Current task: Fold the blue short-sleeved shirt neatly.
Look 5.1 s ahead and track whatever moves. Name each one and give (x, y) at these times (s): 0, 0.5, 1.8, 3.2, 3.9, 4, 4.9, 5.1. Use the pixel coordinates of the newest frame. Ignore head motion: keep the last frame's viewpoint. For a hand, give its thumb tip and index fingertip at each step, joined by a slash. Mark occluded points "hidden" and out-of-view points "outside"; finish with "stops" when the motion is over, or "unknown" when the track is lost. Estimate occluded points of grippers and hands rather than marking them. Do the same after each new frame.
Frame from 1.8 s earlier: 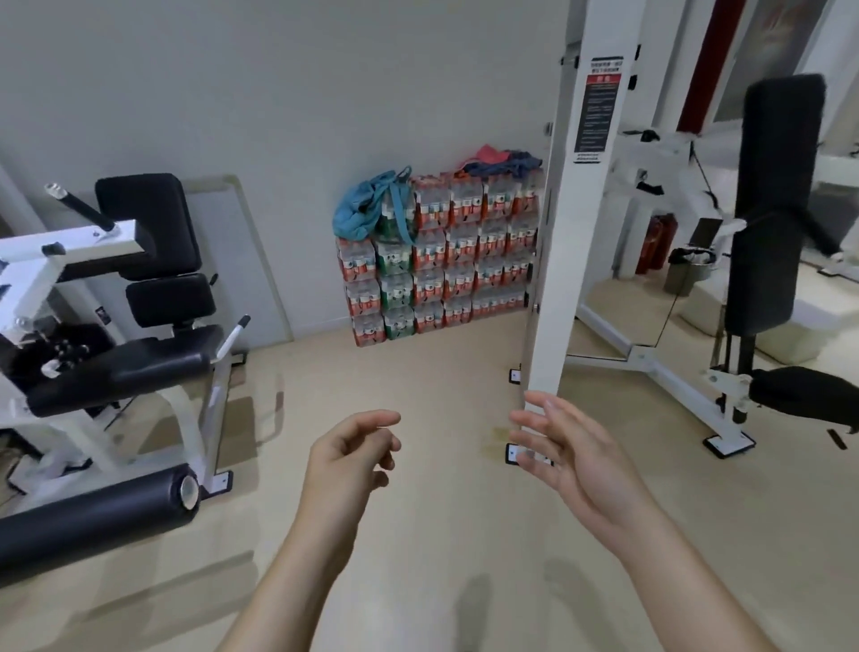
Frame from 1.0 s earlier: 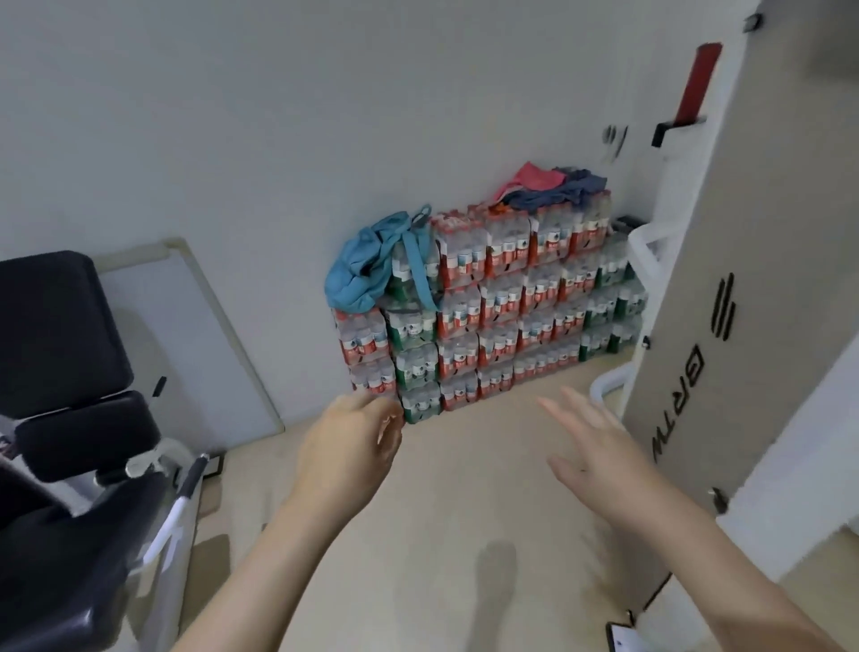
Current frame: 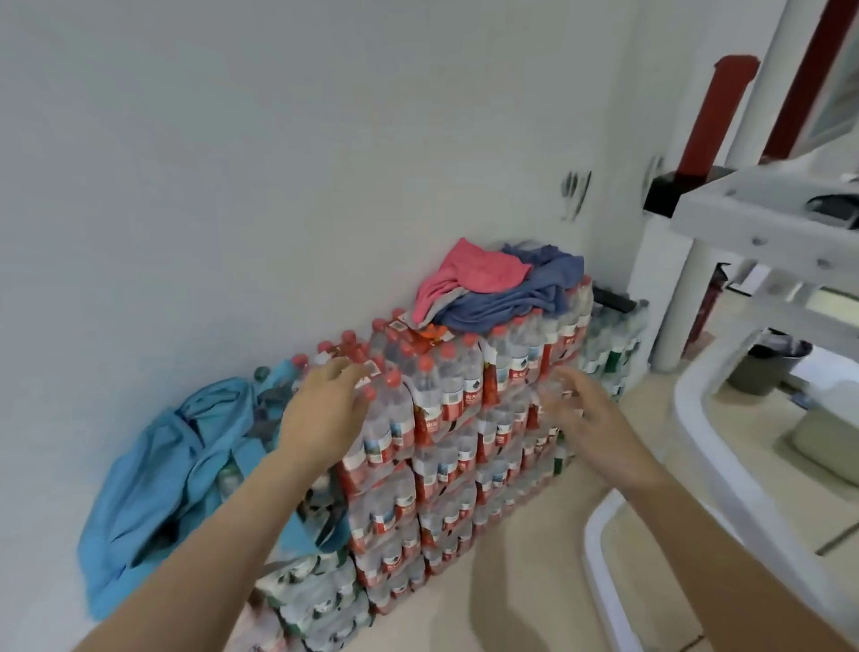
blue short-sleeved shirt: hidden hidden hidden (545, 261) (550, 209) (550, 200) (513, 240) (509, 242)
pink garment: (467, 273) (467, 273) (497, 234) (499, 230) (474, 239) (473, 236) (484, 226) (479, 227)
orange garment: (429, 331) (429, 331) (429, 331) (429, 331) (429, 331) (449, 317) (537, 252) (537, 242)
left hand: (362, 390)/(367, 365) (424, 309)/(421, 306) (500, 207)/(499, 220) (480, 232)/(488, 213) (500, 266)/(496, 256) (504, 264)/(501, 251) (502, 253)/(508, 235) (499, 256)/(504, 238)
right hand: (538, 387)/(551, 364) (548, 253)/(527, 277) (549, 228)/(548, 236) (550, 262)/(540, 237) (544, 186)/(543, 197) (543, 172)/(547, 184) (531, 261)/(532, 268) (534, 242)/(534, 243)

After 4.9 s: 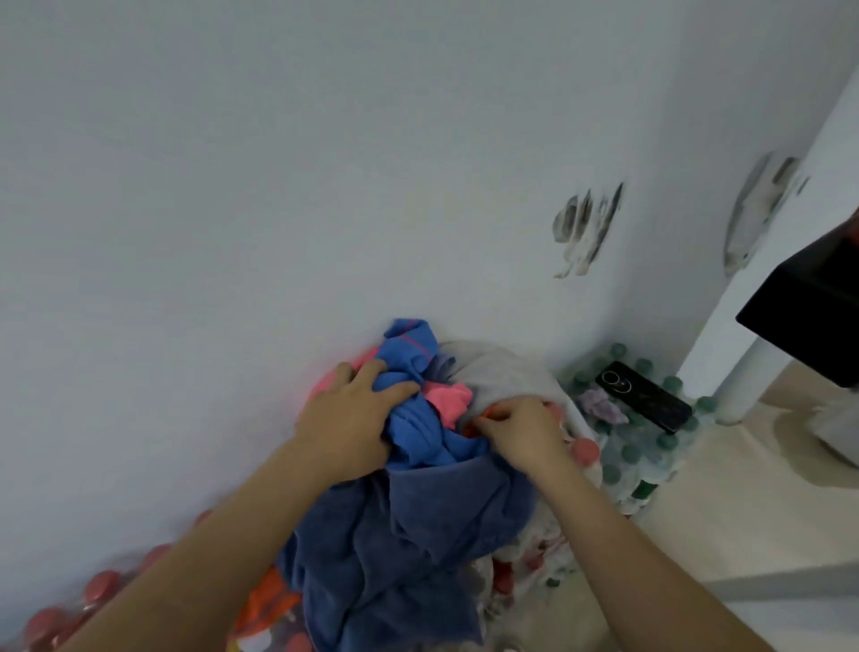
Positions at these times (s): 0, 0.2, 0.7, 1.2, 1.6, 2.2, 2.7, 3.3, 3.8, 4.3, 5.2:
blue short-sleeved shirt: (419, 403) (412, 403) (357, 354) (122, 419) outside hidden hidden hidden outside hidden outside
pink garment: (352, 374) (344, 372) outside stops
orange garment: (476, 425) (476, 406) (504, 421) (504, 421) (504, 421) (504, 421) (504, 421) (504, 421) (504, 421) hidden hidden
left hand: (390, 435)/(417, 377) (391, 433)/(409, 381) (343, 315)/(352, 332) (4, 377)/outside outside unknown
right hand: (471, 420)/(474, 435) (477, 385)/(475, 393) (365, 416)/(393, 333) (120, 346)/(48, 367) outside outside unknown

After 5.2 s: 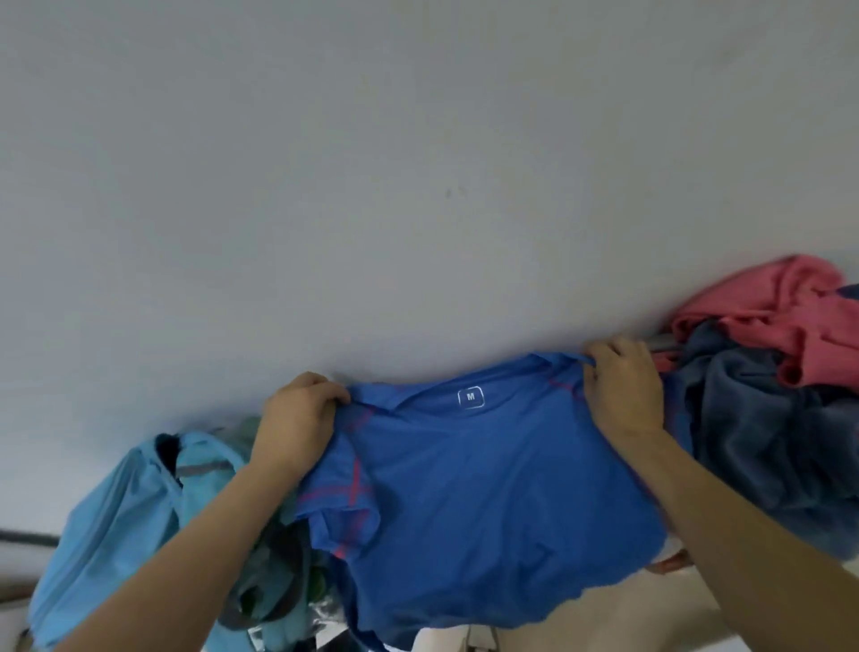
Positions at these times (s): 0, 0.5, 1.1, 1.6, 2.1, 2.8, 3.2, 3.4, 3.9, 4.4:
blue short-sleeved shirt: (497, 491) (528, 465) (501, 481) (491, 476) (470, 478) (480, 481) (498, 482) (502, 482) (497, 476) (490, 483)
turquoise backpack: (154, 538) (154, 538) (106, 560) (88, 540) stops
left hand: (327, 405)/(345, 405) (358, 403)/(344, 368) (274, 494)/(265, 492) (305, 411)/(298, 433) (297, 408)/(304, 399) (307, 425)/(338, 406) (363, 402)/(354, 411) (380, 398)/(366, 402) (354, 434)/(335, 414) (333, 437)/(343, 403)
right hand: (597, 371)/(597, 366) (407, 468)/(405, 405) (354, 501)/(366, 479) (369, 446)/(373, 423) (328, 468)/(364, 412) (362, 444)/(359, 424) (407, 452)/(418, 479) (397, 456)/(412, 491) (403, 485)/(397, 440) (385, 472)/(380, 422)

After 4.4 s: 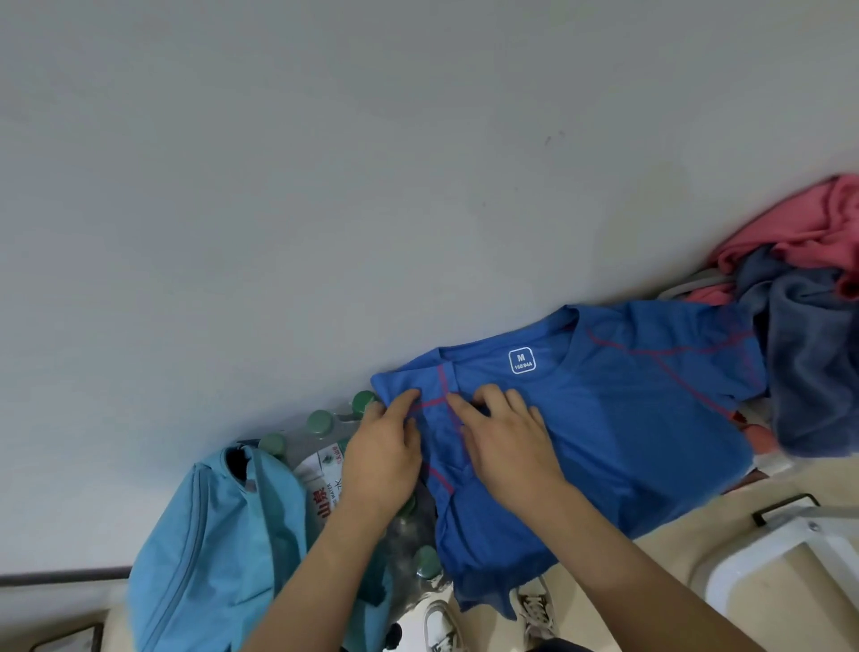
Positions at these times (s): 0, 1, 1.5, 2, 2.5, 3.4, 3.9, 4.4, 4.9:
blue short-sleeved shirt: (584, 437) (555, 434) (586, 436) (608, 429) (580, 434) (558, 448) stops
dark gray-blue garment: (808, 350) (808, 350) (808, 350) (808, 350) (808, 350) (808, 350) (839, 345) (815, 349) (815, 349)
light gray garment: (691, 284) (691, 284) (691, 284) (691, 284) (691, 284) (691, 284) (689, 329) (700, 333) (700, 333)
left hand: (411, 418)/(412, 383) (655, 449)/(642, 424) (689, 427)/(683, 365) (696, 317)/(712, 333) (604, 323)/(623, 329) (617, 344)/(590, 314) (636, 352)/(630, 335) (687, 361)/(648, 313) (655, 367)/(626, 328)
right hand: (466, 444)/(452, 396) (738, 364)/(754, 320) (748, 333)/(757, 350) (693, 348)/(676, 335) (669, 414)/(667, 357) (688, 375)/(674, 338) (742, 353)/(720, 341) (699, 381)/(676, 352) (695, 421)/(675, 397)

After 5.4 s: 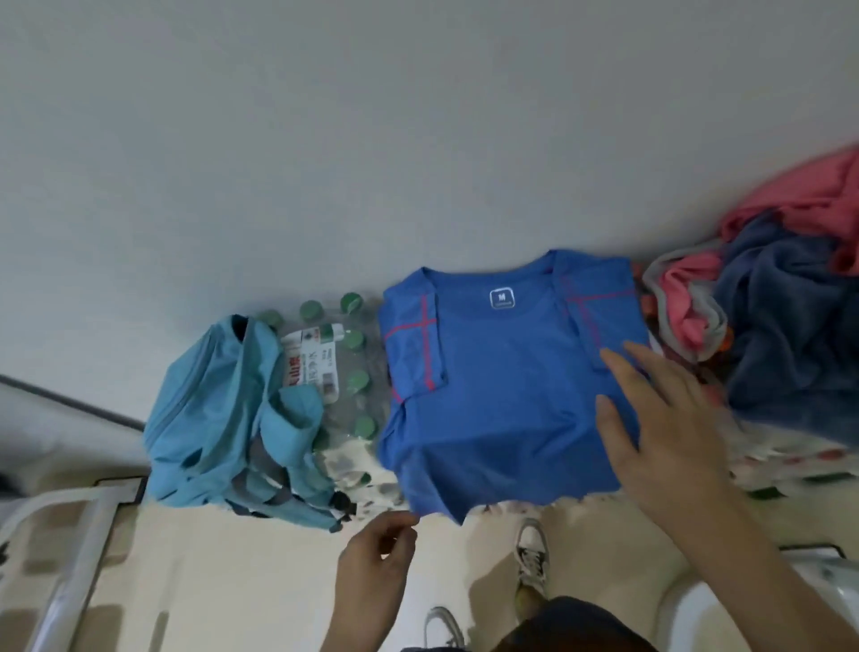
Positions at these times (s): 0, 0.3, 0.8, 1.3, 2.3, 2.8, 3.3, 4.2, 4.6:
blue short-sleeved shirt: (517, 383) (517, 383) (520, 388) (498, 444) (500, 463) (500, 459) (520, 443) (521, 371) (526, 370)
left hand: (408, 539)/(419, 524) (408, 525)/(398, 511) (413, 515)/(415, 520) (397, 590)/(406, 559) (481, 577)/(470, 510) (439, 468)/(450, 505) (378, 388)/(395, 419) (374, 279)/(382, 279) (393, 274)/(397, 284)
right hand: (604, 396)/(607, 357) (472, 557)/(467, 532) (471, 568)/(462, 560) (463, 558)/(474, 542) (488, 614)/(443, 533) (513, 536)/(531, 573) (721, 514)/(700, 496) (667, 245)/(670, 252) (633, 249)/(640, 251)

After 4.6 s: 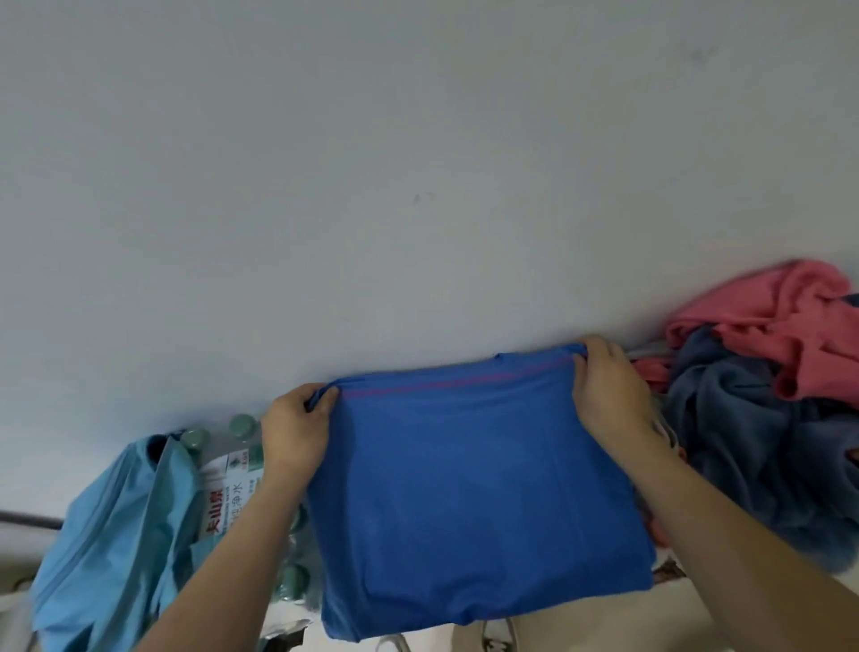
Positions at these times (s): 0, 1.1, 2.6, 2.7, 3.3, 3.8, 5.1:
left hand: (330, 385)/(336, 394) (573, 491)/(546, 424) outside (295, 625)/(294, 621) (405, 480)/(414, 433) (597, 592)/(590, 520) (374, 632)/(382, 551)
right hand: (581, 353)/(588, 351) (565, 414)/(560, 371) (404, 632)/(388, 552) (389, 639)/(383, 554) (606, 550)/(613, 510) (651, 551)/(670, 526) (668, 557)/(629, 523)

